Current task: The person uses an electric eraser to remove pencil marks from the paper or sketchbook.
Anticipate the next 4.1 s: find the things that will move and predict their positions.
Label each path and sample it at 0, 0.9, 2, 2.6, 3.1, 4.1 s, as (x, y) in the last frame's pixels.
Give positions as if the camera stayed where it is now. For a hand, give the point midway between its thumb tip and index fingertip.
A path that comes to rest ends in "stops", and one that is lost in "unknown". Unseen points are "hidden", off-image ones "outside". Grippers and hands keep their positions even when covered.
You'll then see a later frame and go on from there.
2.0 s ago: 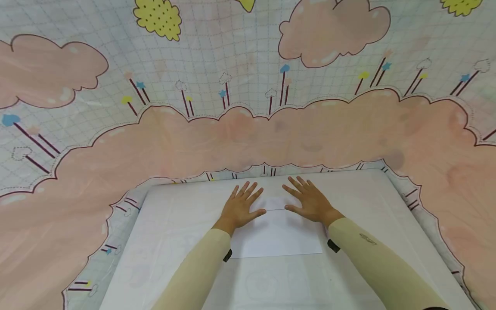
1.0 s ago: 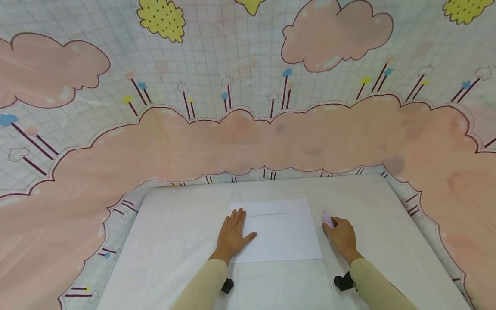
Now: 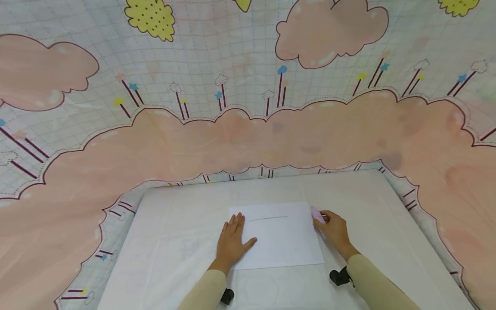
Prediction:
lilac electric eraser: (318, 215) (308, 216) (300, 218) stops
right hand: (312, 216) (299, 214) (292, 218) stops

